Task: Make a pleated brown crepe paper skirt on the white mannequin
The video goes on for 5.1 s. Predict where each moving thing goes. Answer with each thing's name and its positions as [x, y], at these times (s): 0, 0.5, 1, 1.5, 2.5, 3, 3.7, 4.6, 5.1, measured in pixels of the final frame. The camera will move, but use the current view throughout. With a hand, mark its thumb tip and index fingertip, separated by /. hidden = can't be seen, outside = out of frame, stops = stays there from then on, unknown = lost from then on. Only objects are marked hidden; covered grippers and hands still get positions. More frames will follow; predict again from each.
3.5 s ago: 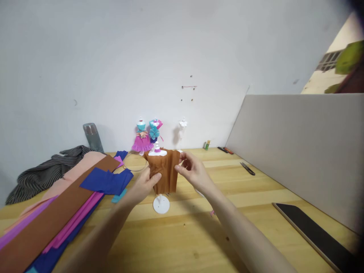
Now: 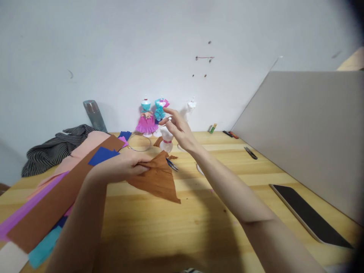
pleated brown crepe paper piece: [158, 177] [167, 182] [161, 191] [158, 205] [169, 203] [166, 203] [168, 206] [165, 207] [165, 208]
left hand: [147, 167]/[154, 172] [158, 170]/[162, 176] unknown
right hand: [165, 122]/[161, 111] [174, 156]/[169, 153] [173, 165]/[171, 166] [169, 191]/[167, 184] [175, 201]/[170, 189] [175, 191]/[173, 191] [179, 194]/[174, 190] [173, 193]/[174, 190] [174, 191]/[177, 191]

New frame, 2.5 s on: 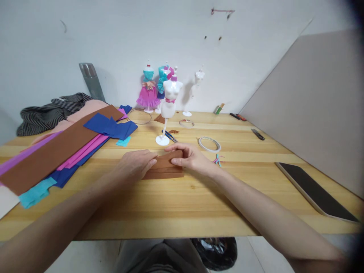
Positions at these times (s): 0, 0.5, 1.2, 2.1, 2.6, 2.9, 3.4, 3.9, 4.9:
pleated brown crepe paper piece: [164, 165] [161, 166] [162, 168] [160, 169] [160, 170] [160, 170] [160, 166] [158, 171] [160, 169]
left hand: [154, 160]/[156, 160] [149, 156]/[151, 159] [151, 156]/[155, 152] [153, 160]/[154, 163] [151, 159]/[154, 164] [150, 159]/[162, 158] [140, 160]/[150, 150] [152, 158]/[158, 160] [152, 162]/[152, 168]
right hand: [170, 161]/[167, 152] [172, 153]/[170, 154] [175, 155]/[170, 153] [169, 156]/[170, 154] [170, 154]/[173, 155] [171, 153]/[171, 152] [174, 152]/[173, 150] [171, 156]/[170, 154] [169, 154]/[173, 155]

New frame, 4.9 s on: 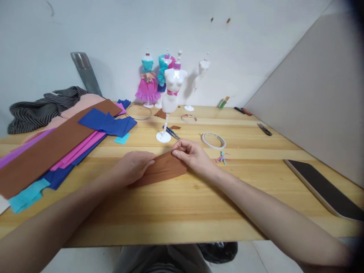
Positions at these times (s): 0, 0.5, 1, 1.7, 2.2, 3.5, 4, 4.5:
pleated brown crepe paper piece: [162, 168] [161, 162] [160, 160] [162, 160] [163, 161] [162, 158] [163, 161] [161, 163]
left hand: [152, 161]/[153, 167] [145, 157]/[155, 152] [139, 158]/[149, 150] [144, 155]/[156, 151] [150, 154]/[153, 155] [153, 159]/[156, 148] [155, 159]/[162, 157] [155, 164]/[160, 164]
right hand: [171, 152]/[175, 154] [175, 150]/[177, 150] [176, 147]/[180, 148] [177, 151]/[177, 150] [174, 155]/[175, 151] [178, 149]/[179, 146] [174, 156]/[175, 148] [174, 154]/[175, 149]

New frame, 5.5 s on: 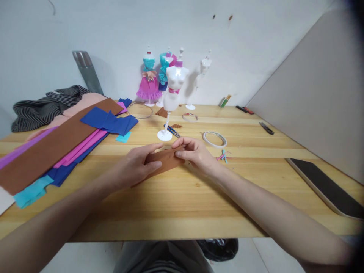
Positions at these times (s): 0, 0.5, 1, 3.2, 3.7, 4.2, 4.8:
pleated brown crepe paper piece: [163, 161] [162, 163] [164, 162] hidden [159, 56] hidden hidden
left hand: [157, 161]/[163, 145] [152, 159]/[161, 158] [156, 160]/[160, 154] unknown

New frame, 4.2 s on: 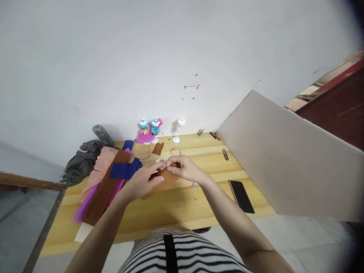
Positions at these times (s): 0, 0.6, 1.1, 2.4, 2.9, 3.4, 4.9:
pleated brown crepe paper piece: [162, 182] [166, 173] [170, 174] [169, 171] [173, 168] [168, 184] [143, 197]
left hand: [157, 177]/[162, 169] [165, 164]/[163, 172] [164, 166]/[166, 170] [164, 171]/[165, 165] [169, 174]/[172, 166] unknown
right hand: [168, 168]/[171, 172] [176, 159]/[171, 149] [176, 164]/[171, 151] [170, 164]/[167, 154] [171, 163]/[168, 157] [172, 162]/[169, 157] [156, 189]/[154, 187]

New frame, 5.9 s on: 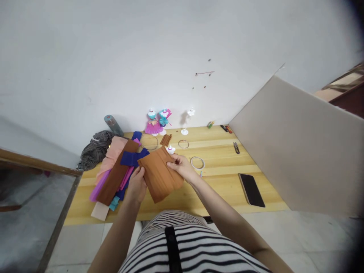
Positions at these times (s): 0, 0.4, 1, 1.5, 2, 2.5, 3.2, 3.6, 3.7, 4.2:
pleated brown crepe paper piece: [160, 174] [160, 168] [155, 184] [156, 185] [156, 184] [157, 183] [158, 164] [168, 150] [178, 153] [187, 158]
left hand: [146, 166]/[146, 162] [145, 162]/[147, 158] [150, 183]/[150, 182] [145, 200]/[150, 197] [150, 196]/[152, 197] [149, 195]/[151, 194] [150, 180]/[151, 183] [158, 166]/[148, 150] [161, 167]/[152, 142] [176, 160]/[168, 150]
right hand: [166, 164]/[165, 162] [168, 164]/[165, 159] [168, 193]/[164, 191] [165, 200]/[163, 199] [164, 199]/[164, 195] [165, 195]/[164, 192] [170, 170]/[171, 173] [195, 158]/[191, 161] [204, 158]/[199, 160] [215, 160]/[206, 161]

